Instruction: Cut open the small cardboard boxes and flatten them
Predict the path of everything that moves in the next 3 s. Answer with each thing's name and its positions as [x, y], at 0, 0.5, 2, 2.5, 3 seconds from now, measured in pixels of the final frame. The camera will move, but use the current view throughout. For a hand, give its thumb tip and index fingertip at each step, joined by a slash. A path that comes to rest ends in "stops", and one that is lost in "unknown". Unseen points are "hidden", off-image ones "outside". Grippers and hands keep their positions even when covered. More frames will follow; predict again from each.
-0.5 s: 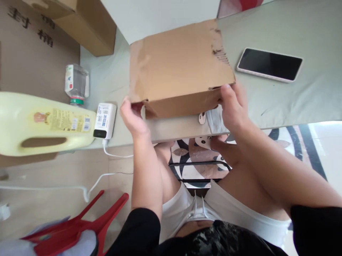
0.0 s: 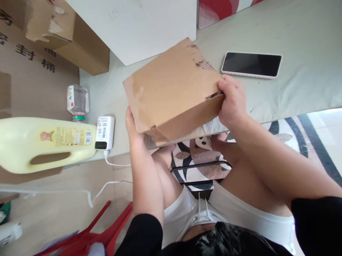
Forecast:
small brown cardboard box: [174, 92] [159, 95] outside outside outside
left hand: [139, 107]/[135, 110] [119, 107]/[128, 105] [100, 109]/[117, 102] [100, 102]/[117, 96] [91, 117]/[102, 107]
right hand: [217, 82]/[221, 92] [215, 79]/[214, 88] outside [307, 31]/[308, 26] [222, 36]/[218, 35]

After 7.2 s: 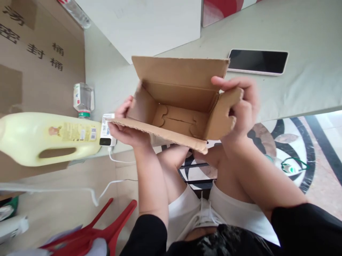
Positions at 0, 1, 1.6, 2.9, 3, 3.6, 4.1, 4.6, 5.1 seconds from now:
small brown cardboard box: [176, 107] [174, 103] [176, 100] [178, 111] [177, 109] [144, 64] [173, 76] [162, 94] [162, 92]
right hand: [228, 103]/[225, 94] [212, 97]/[202, 95] [213, 95]/[204, 95] [219, 99]/[204, 101] [219, 97]/[203, 92] [188, 116]/[177, 93] [205, 103]/[189, 89] [193, 116]/[184, 105] [192, 114]/[185, 105]

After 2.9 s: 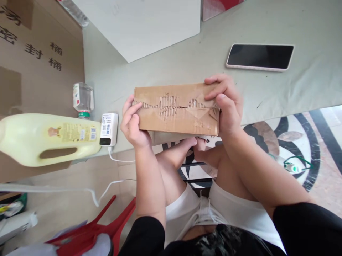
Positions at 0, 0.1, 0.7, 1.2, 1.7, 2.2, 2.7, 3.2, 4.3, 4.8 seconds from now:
small brown cardboard box: [176, 110] [175, 108] [141, 62] [171, 73] [160, 93] [159, 91] [159, 89] [161, 91] [158, 94] [160, 92]
white utility knife: hidden hidden [222, 106] [222, 106] [222, 106] [222, 106] [222, 106] [206, 98] [206, 142] [198, 142]
left hand: [134, 117]/[140, 106] [131, 117]/[138, 105] [134, 107]/[147, 102] [153, 106]/[164, 118] [150, 131]/[151, 108] [169, 130]/[168, 113] [169, 131]/[166, 115] [169, 129]/[167, 114] stops
right hand: [218, 98]/[204, 99] [219, 95]/[203, 90] [186, 116]/[175, 91] [204, 102]/[188, 88] [191, 115]/[182, 104] [190, 113]/[184, 104] [195, 112]/[186, 101] [210, 104]/[208, 94] [213, 175]/[184, 146] [193, 143]/[188, 140]

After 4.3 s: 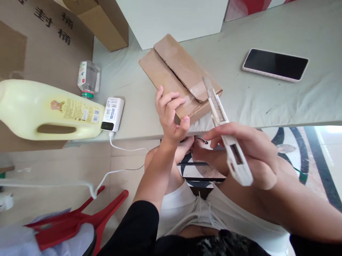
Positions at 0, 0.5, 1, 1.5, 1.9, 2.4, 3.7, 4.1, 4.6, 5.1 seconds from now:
small brown cardboard box: [181, 80] [183, 77] [184, 77] [184, 77] [186, 75] [187, 75] [190, 76] [189, 75] [165, 71] [178, 75]
white utility knife: [227, 132] [217, 132] [216, 129] [209, 125] [216, 130] [223, 132] [244, 133] hidden [224, 98] [213, 99]
left hand: [186, 121]/[185, 102] [186, 118]/[185, 102] [187, 118]/[187, 102] [188, 118]/[185, 101] [188, 118]/[187, 101] [189, 121]/[186, 100] [194, 117]/[186, 96] [191, 117]/[167, 89] [141, 103]/[133, 94] [150, 105]/[140, 98]
right hand: [236, 161]/[206, 131] [208, 134]/[206, 129] [206, 133]/[202, 125] [202, 130]/[195, 124] [209, 134]/[201, 130] [208, 131]/[204, 129] [211, 129]/[205, 124] [213, 146]/[210, 138] [205, 120]/[214, 93] [204, 115]/[206, 106]

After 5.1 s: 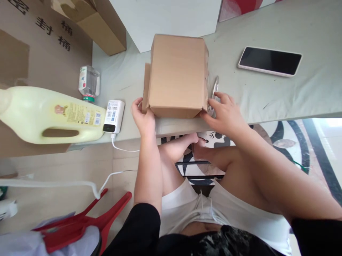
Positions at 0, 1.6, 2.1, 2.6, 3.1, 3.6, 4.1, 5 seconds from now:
small brown cardboard box: [176, 75] [170, 101] [160, 81] [164, 85] [174, 95] outside outside outside
right hand: [203, 113]/[205, 105] [220, 93]/[209, 102] [218, 84]/[214, 89] [209, 88]/[211, 85] [207, 104]/[213, 113] outside outside [190, 56]/[191, 51]

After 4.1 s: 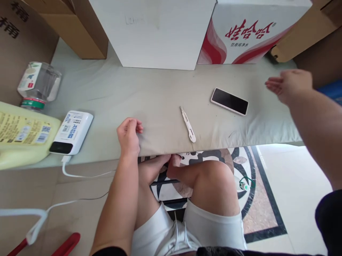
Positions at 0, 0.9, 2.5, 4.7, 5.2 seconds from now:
small brown cardboard box: [77, 28] [77, 28] [158, 123] hidden [168, 106]
left hand: [135, 120]/[140, 124] [107, 122]/[103, 138] [69, 130]/[89, 112] unknown
right hand: [283, 75]/[285, 70] [176, 87]/[177, 83] [168, 123]/[181, 106] unknown

